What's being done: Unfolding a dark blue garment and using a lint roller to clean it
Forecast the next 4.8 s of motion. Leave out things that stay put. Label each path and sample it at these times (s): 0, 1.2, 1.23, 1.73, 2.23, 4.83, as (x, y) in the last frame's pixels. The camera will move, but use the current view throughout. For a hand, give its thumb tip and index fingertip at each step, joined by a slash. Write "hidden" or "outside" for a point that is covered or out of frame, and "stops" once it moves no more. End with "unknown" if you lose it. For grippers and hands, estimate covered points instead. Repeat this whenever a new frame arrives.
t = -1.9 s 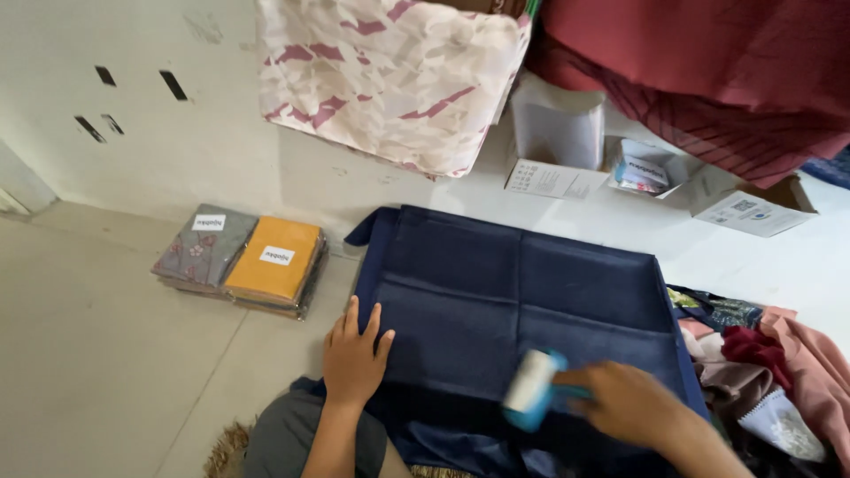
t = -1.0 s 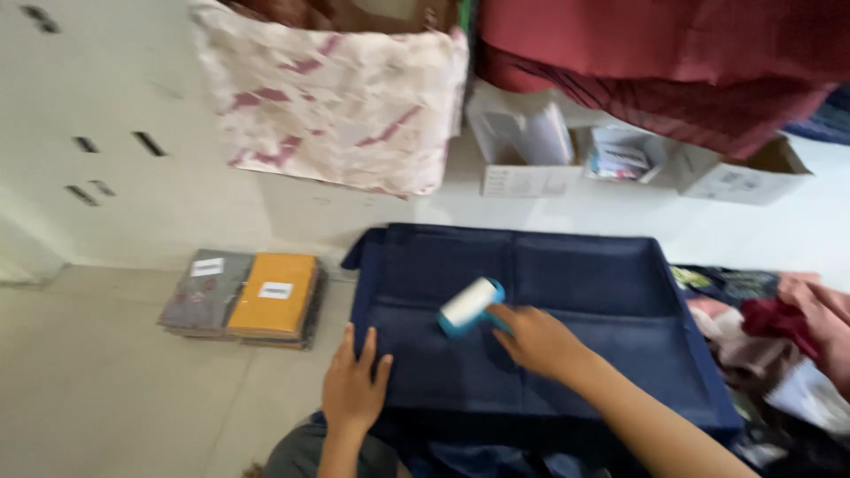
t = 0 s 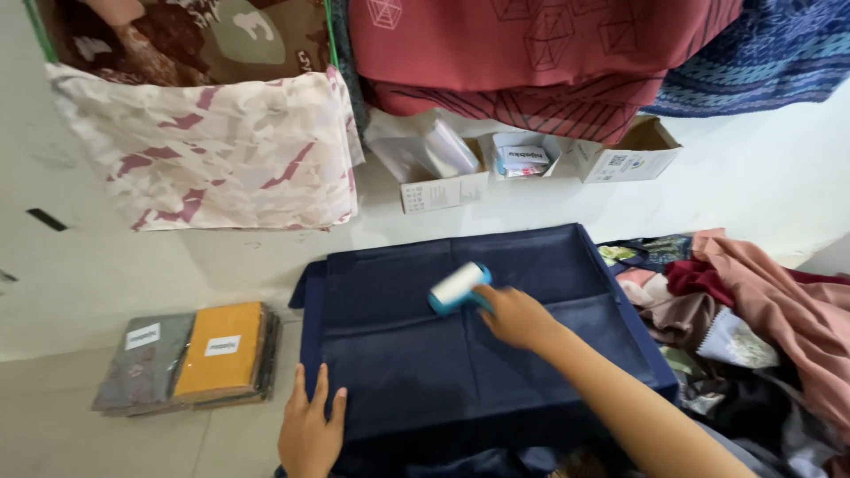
teal lint roller: (462, 289) (572, 332) (582, 342) (559, 261) (601, 323) (654, 146)
dark blue satin garment: (467, 343) (467, 343) (467, 343) (467, 343) (467, 343) (471, 363)
left hand: (342, 393)/(325, 365) (340, 394)/(323, 369) (340, 395)/(323, 370) (340, 394)/(322, 370) (337, 395)/(319, 370) (306, 447)/(312, 452)
right hand: (483, 313)/(474, 288) (603, 356)/(586, 326) (617, 365)/(596, 335) (576, 287)/(572, 263) (624, 350)/(616, 320) (675, 370)/(663, 384)

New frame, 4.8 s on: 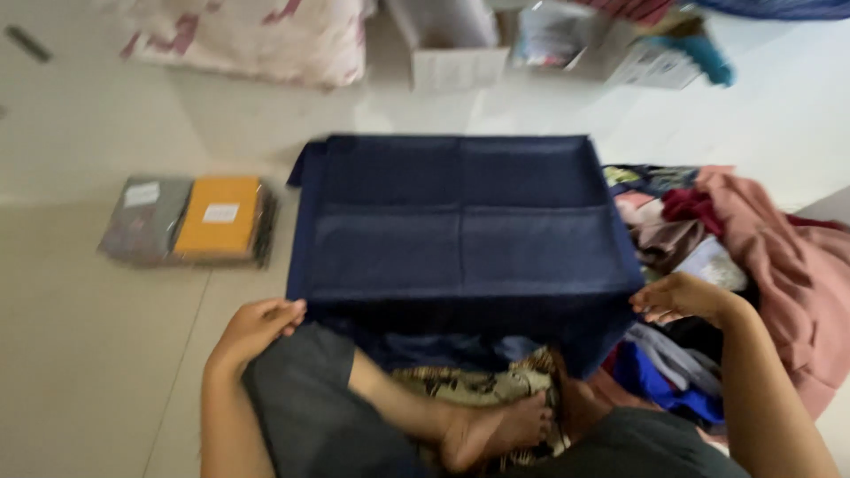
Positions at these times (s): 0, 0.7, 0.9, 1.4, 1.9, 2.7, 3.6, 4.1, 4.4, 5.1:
dark blue satin garment: (461, 252) (467, 254) (465, 257) (470, 259) (483, 228) (465, 211) (469, 209) (475, 225) (474, 215) (474, 215)
left hand: (299, 304)/(304, 311) (322, 317)/(309, 310) (326, 318)/(309, 310) (317, 318)/(291, 329) (294, 147)/(291, 163) (335, 137)/(328, 144) (418, 201)/(409, 171) (362, 216)/(358, 186) (368, 215)/(364, 192) (350, 241)/(347, 223)
right hand: (650, 289)/(635, 302) (614, 305)/(619, 304) (610, 313)/(615, 311) (646, 311)/(654, 314) (697, 144)/(716, 135) (600, 135)/(613, 127) (512, 212)/(525, 181) (594, 241)/(610, 207) (603, 250)/(615, 219) (714, 54)/(725, 16)

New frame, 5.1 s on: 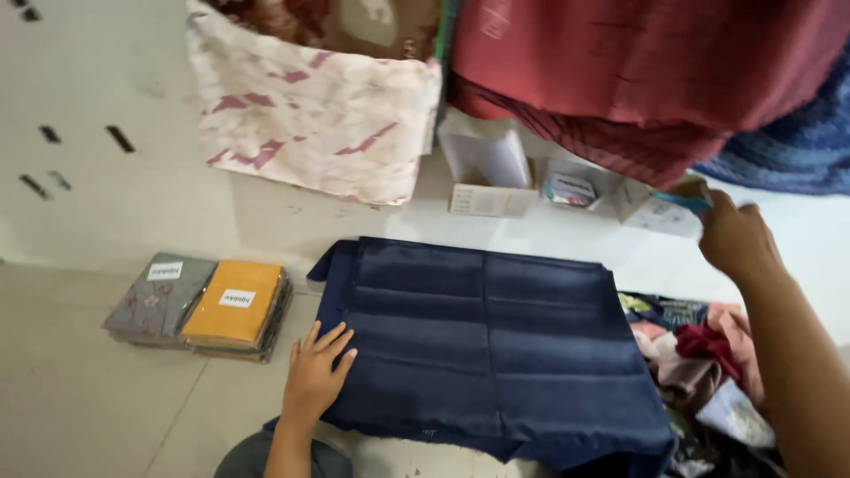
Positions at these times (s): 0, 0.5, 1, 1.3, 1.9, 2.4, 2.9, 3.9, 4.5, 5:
teal lint roller: (683, 200) (562, 332) (377, 367) (522, 414) (401, 291) (439, 326) (476, 317) (543, 376) (533, 326) (561, 343)
left hand: (353, 352)/(352, 331) (349, 347)/(348, 329) (345, 348)/(348, 329) (348, 352)/(347, 332) (375, 340)/(364, 311) (377, 343)/(362, 311) (377, 344)/(362, 312) (374, 347)/(360, 314) (371, 348)/(358, 314) (366, 348)/(353, 314)
right hand: (708, 218)/(714, 188) (647, 374)/(617, 327) (436, 385)/(407, 358) (559, 420)/(531, 395) (422, 313)/(420, 289) (463, 344)/(460, 322) (495, 329)/(498, 316) (567, 386)/(569, 366) (555, 346)/(558, 324) (583, 354)/(586, 340)

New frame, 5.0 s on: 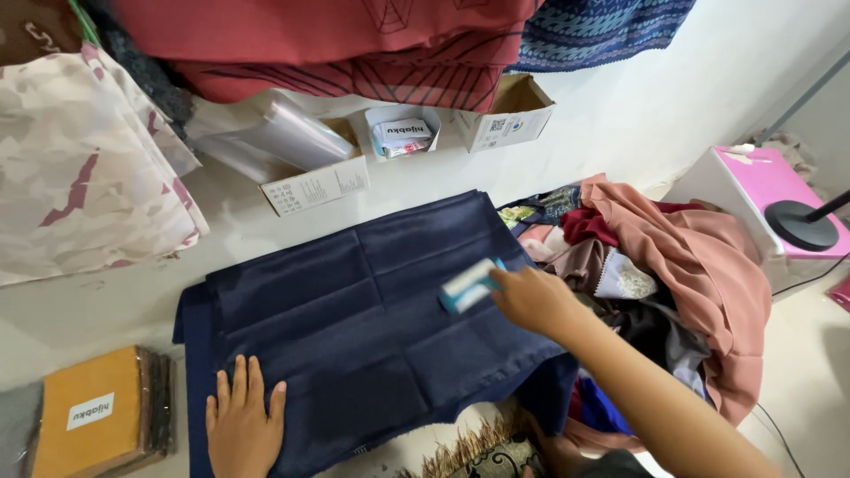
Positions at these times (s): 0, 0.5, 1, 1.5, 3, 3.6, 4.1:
teal lint roller: (474, 285) (463, 254) (521, 294) (477, 200) (548, 111) (539, 121) (539, 121)
left hand: (282, 387)/(252, 358) (281, 386)/(251, 360) (278, 388)/(248, 361) (278, 386)/(250, 359) (285, 375)/(257, 353) outside/(286, 468) (246, 450)/(248, 441)
right hand: (494, 292)/(493, 275) (489, 269)/(488, 249) (545, 296)/(543, 282) (492, 213)/(496, 203) (578, 110)/(593, 98) (572, 359)/(555, 331) (572, 309)/(560, 303)

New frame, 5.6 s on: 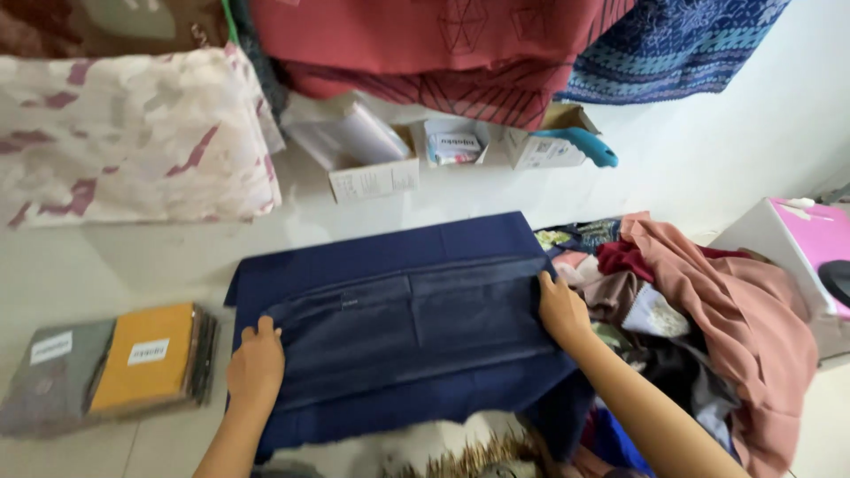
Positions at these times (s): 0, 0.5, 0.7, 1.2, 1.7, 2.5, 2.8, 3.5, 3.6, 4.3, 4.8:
teal lint roller: (578, 141) (578, 141) (578, 141) (578, 141) (578, 141) (578, 141) (578, 141) (578, 141) (578, 141) (508, 272) (301, 383)
dark blue satin garment: (414, 332) (448, 454) outside outside (429, 339) (412, 314) (407, 306) (404, 352) stops
left hand: (276, 332)/(268, 333) (286, 477)/outside outside (238, 471)/(234, 462) (97, 252)/(96, 256) (275, 260)/(265, 262) (331, 280)/(318, 258) (326, 286)/(307, 263) (290, 285)/(278, 265) (247, 397)/(248, 388) (207, 426)/(234, 396)
right hand: (552, 294)/(544, 286) (592, 389)/(590, 386) (584, 413)/(585, 408) (630, 355)/(628, 356) (688, 174)/(691, 164) (517, 225)/(526, 224) (450, 257)/(452, 235) (626, 196)/(614, 201) (642, 142)/(637, 146) (577, 288)/(567, 271) (339, 382)/(318, 366)

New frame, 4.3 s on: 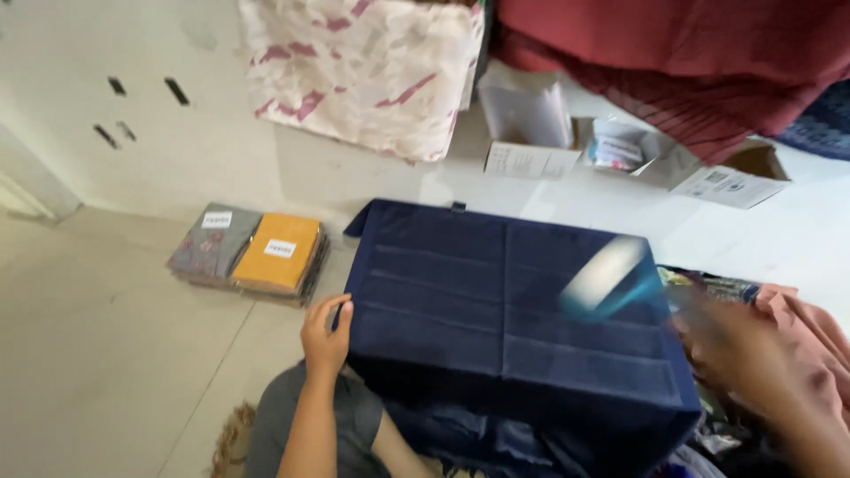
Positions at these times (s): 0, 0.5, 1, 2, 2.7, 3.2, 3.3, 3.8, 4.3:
teal lint roller: (614, 281) (392, 309) (443, 333) (393, 229) (484, 299) (447, 223) (462, 249) (531, 323) (487, 220)
left hand: (346, 303)/(348, 297) (315, 311)/(338, 298) (362, 310)/(363, 294) (387, 302)/(369, 274) (387, 304)/(369, 276) stops
right hand: (684, 321)/(678, 302) (424, 320)/(410, 300) (472, 347)/(460, 323) (412, 250)/(410, 228) (501, 308)/(502, 295) (459, 242)/(463, 224) (476, 265)/(479, 248) (554, 334)/(555, 319) (498, 240)/(505, 220)

